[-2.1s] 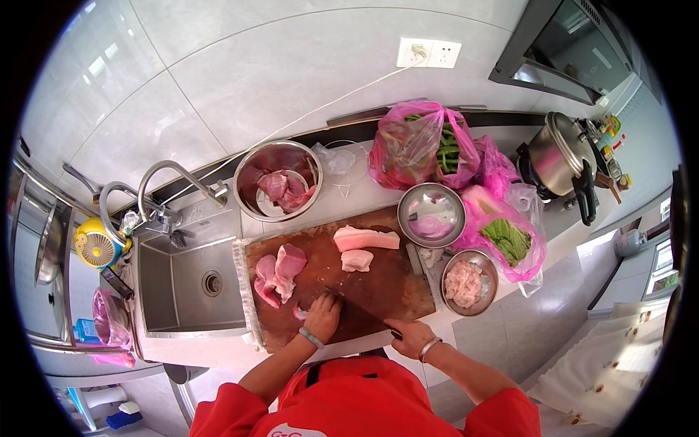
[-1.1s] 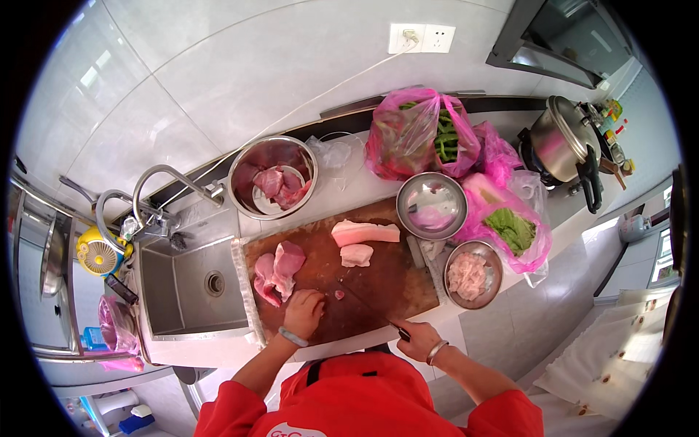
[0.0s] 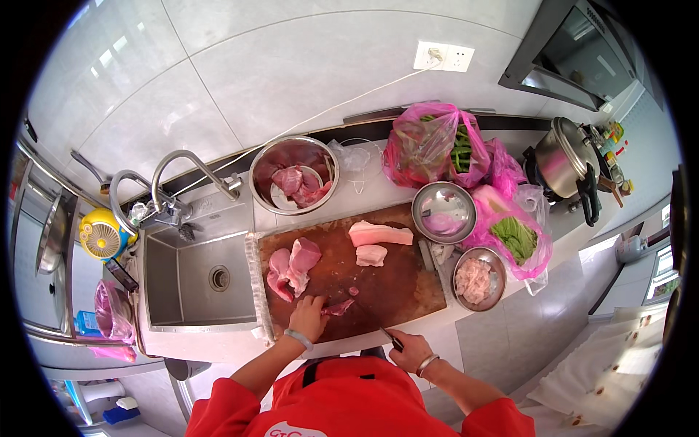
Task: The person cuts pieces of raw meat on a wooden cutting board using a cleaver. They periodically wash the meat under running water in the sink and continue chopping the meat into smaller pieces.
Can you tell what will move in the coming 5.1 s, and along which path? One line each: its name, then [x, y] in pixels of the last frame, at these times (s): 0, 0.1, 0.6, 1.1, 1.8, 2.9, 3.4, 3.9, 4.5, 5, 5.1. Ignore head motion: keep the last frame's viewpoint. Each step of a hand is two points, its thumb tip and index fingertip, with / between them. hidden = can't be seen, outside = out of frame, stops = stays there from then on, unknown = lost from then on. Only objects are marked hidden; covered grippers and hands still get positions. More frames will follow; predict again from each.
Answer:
dark-bladed cleaver: [371, 319] [362, 325] [352, 331] [344, 324] [375, 308] [369, 311] [363, 307] [358, 304] [352, 302] [367, 300] [365, 307]
small strip of raw pork: [335, 309] [334, 310] [333, 312] [321, 308] [305, 300] stops
left hand: [329, 315]/[326, 302] [329, 317]/[329, 305] [331, 319]/[331, 311] [323, 311]/[322, 306] [342, 307]/[342, 300] [346, 314]/[348, 302] [346, 316]/[349, 303] stops
right hand: [392, 350]/[388, 332] [386, 354]/[382, 336] [371, 367]/[372, 351] [355, 349]/[360, 341] [398, 351]/[401, 343] [406, 334]/[405, 325] [410, 320]/[408, 312] [408, 317]/[405, 308] [401, 309]/[400, 305] [413, 315]/[413, 310] [413, 318]/[413, 313]

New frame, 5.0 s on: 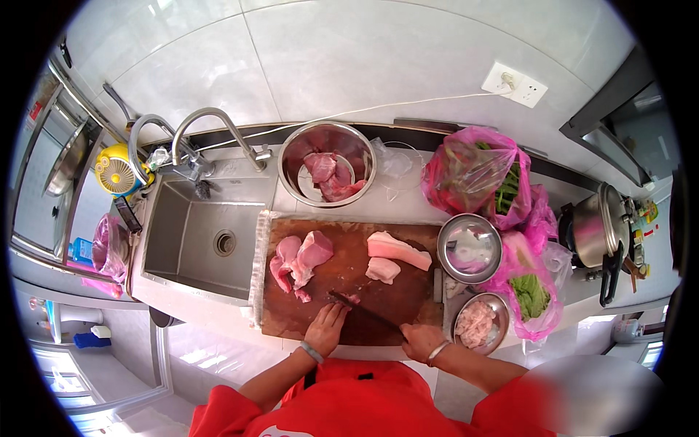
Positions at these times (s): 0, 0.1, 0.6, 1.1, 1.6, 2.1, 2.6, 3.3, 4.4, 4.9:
dark-bladed cleaver: [365, 312] [360, 320] [336, 304] [379, 321] [363, 320] [361, 314] [353, 312] [364, 318] [373, 311] [359, 325]
left hand: [338, 325]/[345, 308] [338, 326]/[343, 311] [334, 326]/[340, 312] [333, 320]/[339, 303] [333, 322]/[336, 312] [332, 323]/[334, 311] [331, 325]/[335, 309] [329, 324]/[334, 307] [320, 320]/[325, 307] [303, 303]/[304, 296]
right hand: [406, 342]/[407, 336] [404, 345]/[406, 339] [380, 334]/[381, 328] [412, 346]/[416, 339] [405, 342]/[407, 337] [409, 331]/[410, 325] [397, 334]/[398, 327] [404, 342]/[406, 337] [405, 348]/[410, 343] [383, 355]/[387, 351]

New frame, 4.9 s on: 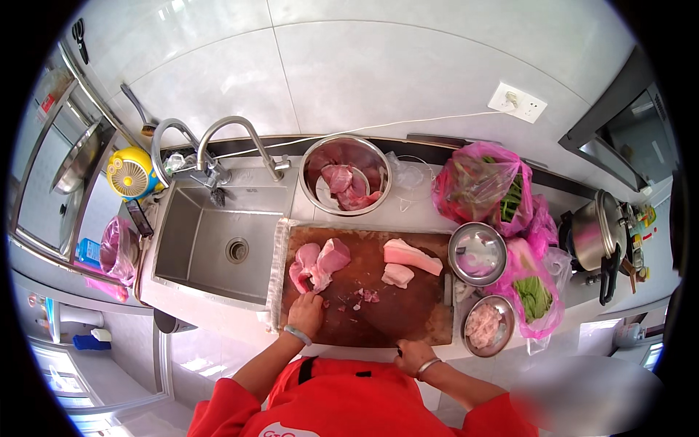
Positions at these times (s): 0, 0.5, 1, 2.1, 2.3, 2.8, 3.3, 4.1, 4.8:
dark-bladed cleaver: [375, 328] [376, 314] [370, 319] [369, 329] [359, 325] [358, 325] [353, 323] [362, 329] [362, 329]
small strip of raw pork: [323, 303] [335, 303] [342, 310] [346, 317] [347, 316] hidden hidden [347, 315] [347, 313]
left hand: [320, 308]/[321, 301] [337, 299]/[341, 297] [336, 312]/[329, 302] [341, 326]/[347, 315] stops

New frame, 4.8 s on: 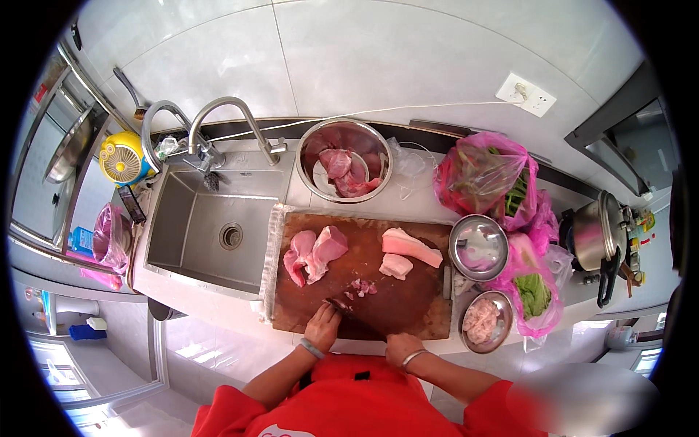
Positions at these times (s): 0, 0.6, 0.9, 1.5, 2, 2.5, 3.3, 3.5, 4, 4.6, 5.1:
dark-bladed cleaver: [357, 320] [351, 318] [352, 323] [340, 310] [350, 328] [345, 323] [366, 325] [365, 325] [376, 301] [364, 313] [370, 308]
small strip of raw pork: [342, 304] [339, 306] [338, 305] [336, 304] [332, 301] [332, 305] [330, 276] hidden hidden hidden hidden
long piece of lean pork: [298, 255] [298, 255] [298, 255] [298, 255] [298, 255] [298, 255] [298, 255] [298, 255] [301, 251] [284, 261] [327, 299]
left hand: [335, 320]/[341, 309] [330, 316]/[335, 307] [329, 316]/[334, 309] [326, 318]/[332, 310] [326, 316]/[333, 307] [324, 318]/[331, 311] [336, 279]/[337, 276] [348, 288]/[347, 289] [305, 254]/[295, 240] [289, 264]/[289, 253] [318, 311]/[318, 303]
right hand: [390, 349]/[393, 348] [383, 353]/[387, 350] [381, 356]/[384, 353] [370, 344]/[373, 343] [374, 360]/[377, 358] [369, 357]/[371, 358] [389, 361]/[391, 360] [388, 356]/[391, 355] [396, 335]/[398, 335] [387, 349]/[388, 347] [394, 346]/[395, 345]

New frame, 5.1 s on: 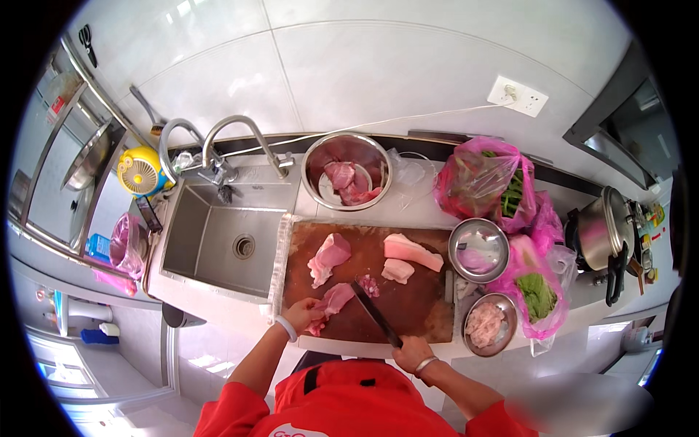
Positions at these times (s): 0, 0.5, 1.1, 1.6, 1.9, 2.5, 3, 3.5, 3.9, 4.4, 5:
dark-bladed cleaver: [375, 312] [338, 322] [337, 322] [335, 321] [334, 322] [329, 308] [375, 328] [380, 325] [352, 302] [387, 299] [369, 314]
long piece of lean pork: [332, 303] [329, 304] [334, 299] [336, 298] [335, 299] [336, 298] [336, 298] [336, 298] [325, 289] stops
ragged offcut of lean pork: hidden hidden hidden hidden hidden [318, 311] [298, 302] [295, 301] [296, 317] [352, 310] [342, 313]
left hand: [325, 314]/[325, 308] [301, 320]/[294, 315] [322, 318]/[320, 306] [324, 321]/[323, 309] [325, 321]/[323, 311] [317, 312]/[320, 305] [294, 309]/[297, 297] [295, 308]/[296, 297] [294, 315]/[299, 311] [353, 320]/[354, 307] [359, 328]/[361, 313]
right hand: [398, 349]/[399, 349] [364, 355]/[367, 353] [354, 359]/[360, 357] [357, 357]/[362, 355] [358, 358]/[363, 356] [351, 346]/[354, 346] [396, 363]/[399, 362] [410, 354]/[415, 354] [377, 321]/[383, 319] [419, 327]/[422, 326] [412, 327]/[415, 324]

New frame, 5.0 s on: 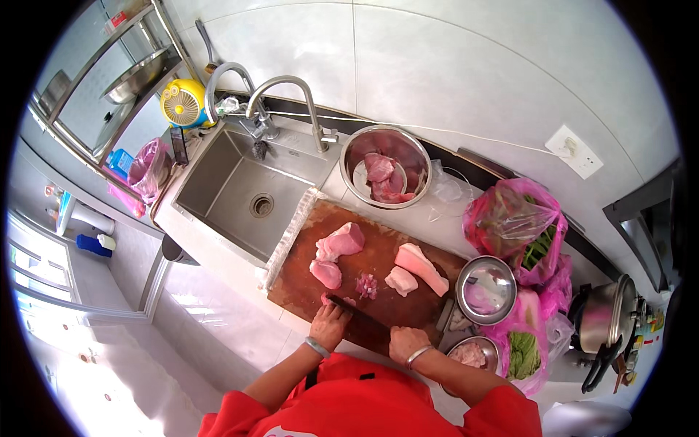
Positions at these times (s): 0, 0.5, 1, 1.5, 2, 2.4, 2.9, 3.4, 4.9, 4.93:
dark-bladed cleaver: [358, 312] [362, 314] [369, 314] [368, 318] [374, 318] [368, 322] [351, 308] [366, 320] [358, 315] [361, 316]

